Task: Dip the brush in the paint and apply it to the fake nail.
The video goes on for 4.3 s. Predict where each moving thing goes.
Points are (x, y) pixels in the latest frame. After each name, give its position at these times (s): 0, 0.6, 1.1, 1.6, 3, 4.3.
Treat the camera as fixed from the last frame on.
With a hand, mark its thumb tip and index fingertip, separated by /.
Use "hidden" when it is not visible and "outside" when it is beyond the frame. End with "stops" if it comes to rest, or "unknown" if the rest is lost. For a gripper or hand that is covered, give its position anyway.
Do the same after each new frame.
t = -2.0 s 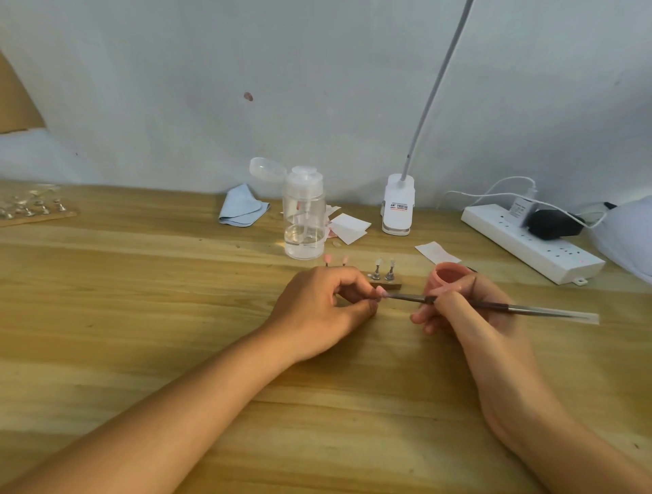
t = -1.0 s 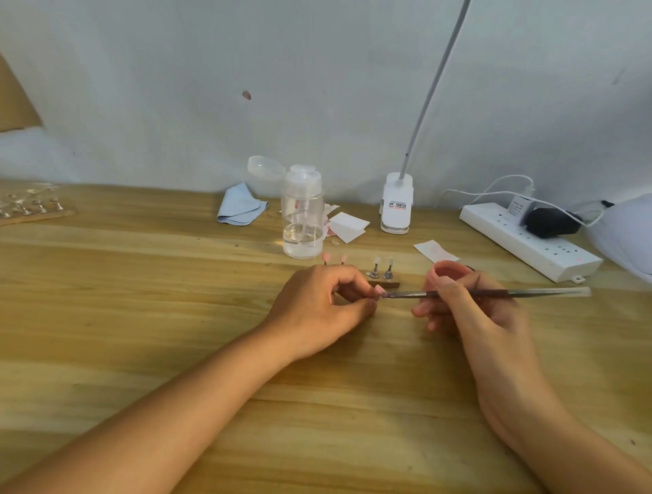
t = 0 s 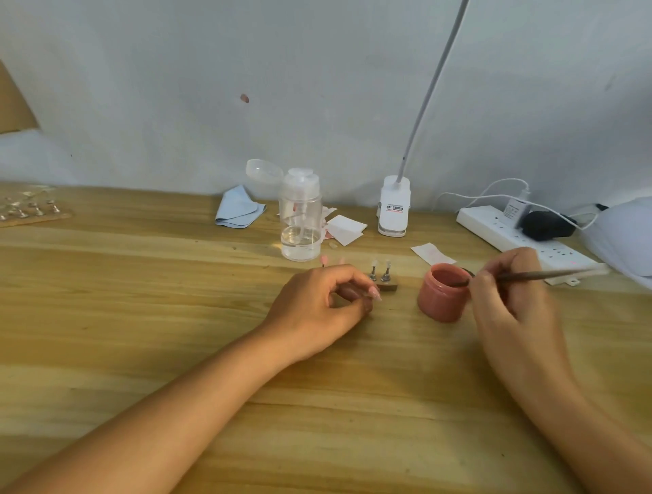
nail art brush with brown and silver handle: (528, 276) (500, 300) (485, 304) (491, 303) (493, 301) (483, 299)
right hand: (475, 270)/(481, 280) (435, 288)/(444, 303) (420, 298)/(424, 299) (424, 297)/(430, 301) (430, 295)/(433, 301) (423, 292)/(428, 304)

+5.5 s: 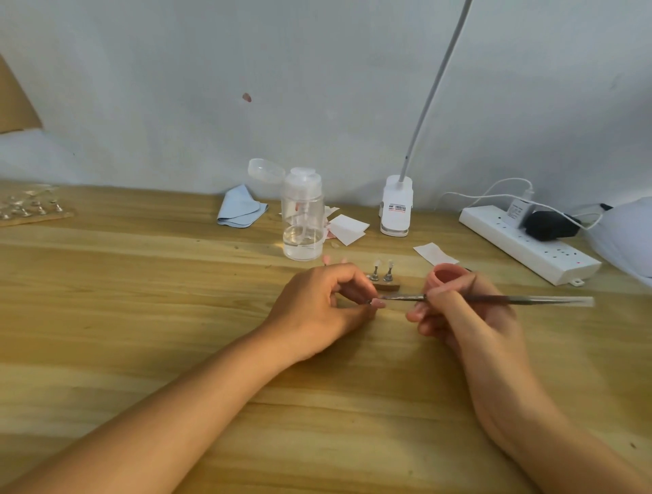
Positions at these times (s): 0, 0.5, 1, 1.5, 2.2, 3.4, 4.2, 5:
nail art brush with brown and silver handle: (488, 299) (491, 300) (491, 302) (491, 304) (537, 275) (494, 294) (488, 291) (497, 292)
right hand: (428, 290)/(429, 301) (428, 288)/(434, 298) (431, 292)/(432, 297) (426, 301)/(431, 306) (481, 264)/(488, 271) (444, 276)/(435, 288) (446, 270)/(431, 276) (455, 271)/(437, 275)

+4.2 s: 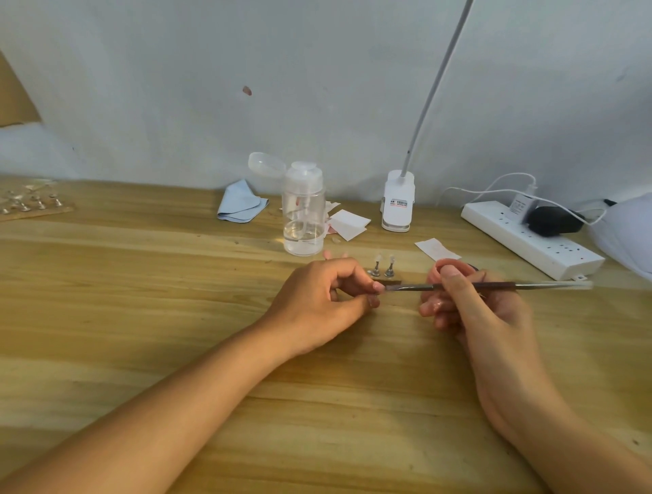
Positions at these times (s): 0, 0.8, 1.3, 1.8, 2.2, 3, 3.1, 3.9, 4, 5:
nail art brush with brown and silver handle: (491, 286) (500, 288) (522, 287) (518, 266) (503, 292) (493, 291) (499, 290) (508, 290) (528, 289) (475, 303)
pink fake nail on metal stand: (377, 287) (379, 288) (379, 289) (379, 290) (375, 290) (376, 292) (376, 293) (379, 292) (379, 289) (401, 299)
left hand: (378, 300)/(379, 296) (378, 302)/(379, 298) (378, 300)/(381, 296) (377, 302)/(379, 296) (382, 296)/(380, 289) (381, 297)/(378, 290) (382, 297)/(379, 292) (382, 301)/(380, 294) (379, 299)/(379, 292) (396, 309)/(383, 280)
right hand: (448, 265)/(433, 272) (457, 267)/(439, 271) (487, 259)/(464, 266) (469, 258)/(474, 269) (457, 276)/(439, 275) (452, 268)/(438, 271) (458, 264)/(437, 274) (469, 263)/(453, 277) (482, 257)/(460, 254) (389, 316)/(425, 288)

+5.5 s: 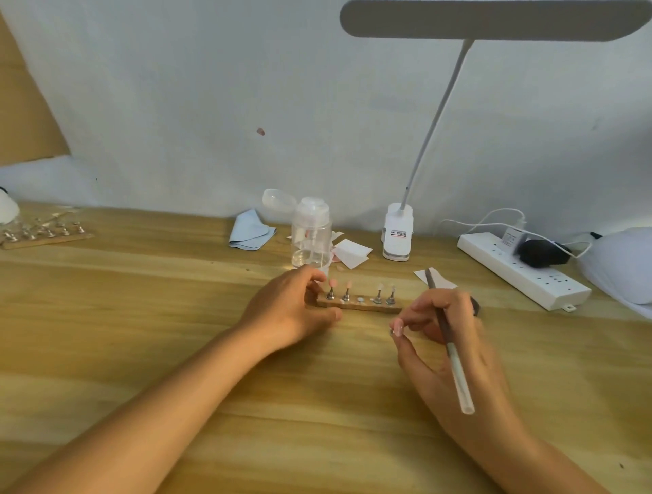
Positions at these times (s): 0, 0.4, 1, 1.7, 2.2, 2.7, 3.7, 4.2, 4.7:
nail art brush with brown and silver handle: (448, 338) (452, 331) (424, 340) (524, 298) (536, 295) (471, 324) (501, 294) (526, 304) (523, 304)
wooden nail stand holder bar: (360, 304) (372, 331) (372, 334) (368, 319) stops
pink fake nail on metal stand: (396, 328) (396, 323) (388, 332) (371, 316) stops
pale fake nail on metal stand: (379, 294) (409, 328) (404, 333) (394, 316) stops
left hand: (346, 313)/(333, 283) (357, 338)/(359, 325) (360, 341)/(364, 325) (342, 322)/(349, 310) (341, 324)/(343, 312) (342, 324)/(340, 315) stops
right hand: (394, 336)/(416, 314) (395, 334)/(419, 309) (402, 343)/(400, 315) (488, 295)/(486, 303) (497, 278)/(482, 279) (428, 314)/(425, 319) (467, 291)/(470, 304) (496, 293)/(480, 296) (473, 291)/(483, 302)

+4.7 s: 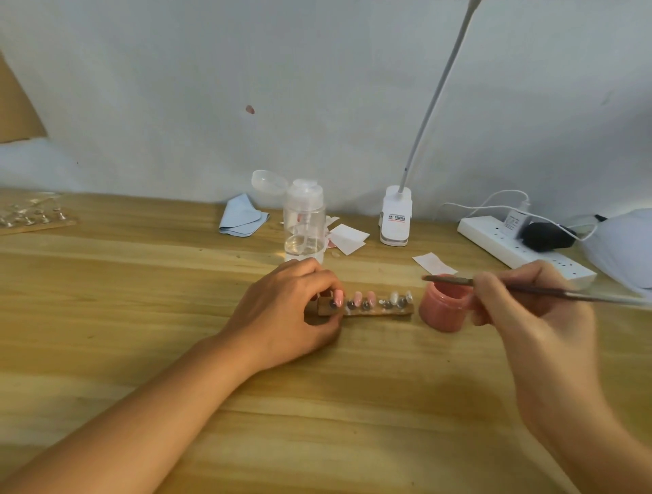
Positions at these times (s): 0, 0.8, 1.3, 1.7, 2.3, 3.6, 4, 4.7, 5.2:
nail art brush with brown and silver handle: (532, 290) (478, 312) (479, 314) (480, 314) (478, 319) (502, 319) (557, 299) (526, 287) (549, 305)
left hand: (340, 316)/(337, 307) (341, 316)/(339, 304) (341, 315)/(340, 302) (341, 316)/(338, 304) (341, 315)/(339, 304) (340, 311)/(343, 299) (339, 305)/(344, 291) (339, 313)/(337, 296) (338, 311)/(339, 299)
right hand: (476, 278)/(488, 289) (423, 307)/(428, 312) (424, 311)/(431, 318) (423, 313)/(431, 318) (417, 317)/(431, 318) (433, 315)/(444, 317) (497, 285)/(498, 285) (480, 278)/(498, 290) (495, 279)/(520, 295)

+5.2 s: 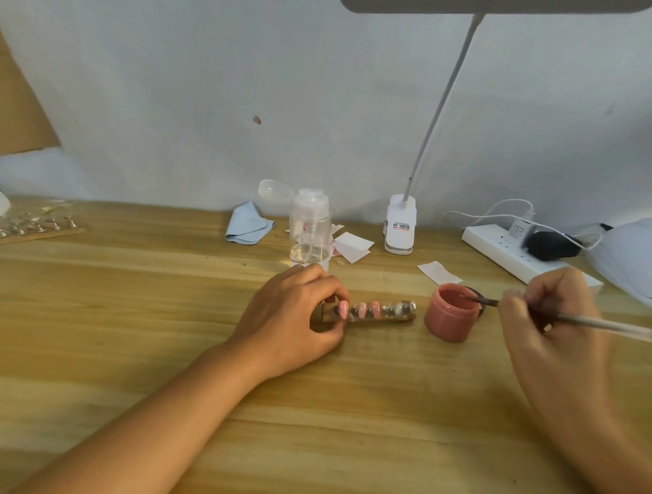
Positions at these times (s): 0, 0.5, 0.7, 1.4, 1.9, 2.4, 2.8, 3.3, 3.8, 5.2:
nail art brush with brown and silver handle: (555, 316) (504, 341) (504, 357) (483, 366) (465, 365) (477, 354) (428, 354) (423, 361) (427, 354) (497, 352)
pink fake nail on metal stand: (374, 310) (369, 311) (371, 313) (372, 313) (372, 313) (372, 312) (380, 322) (372, 313) (356, 298) (356, 298)
pale fake nail on metal stand: (395, 310) (390, 308) (392, 311) (392, 310) (392, 310) (393, 309) (403, 321) (399, 327) (399, 326) (384, 327)
left hand: (343, 320)/(345, 308) (343, 330)/(342, 311) (342, 330)/(343, 310) (344, 330)/(345, 314) (345, 335)/(347, 316) (345, 329)/(345, 317) (346, 333)/(352, 316) (342, 327)/(343, 314) (373, 325)/(374, 296) (388, 335)/(390, 335)
right hand: (500, 289)/(526, 305) (460, 298)/(454, 294) (436, 319)/(438, 318) (420, 334)/(433, 327) (409, 341)/(422, 326) (427, 311)/(430, 301) (392, 346)/(411, 309) (405, 336)/(405, 312) (398, 331)/(414, 306) (425, 323)/(434, 335)

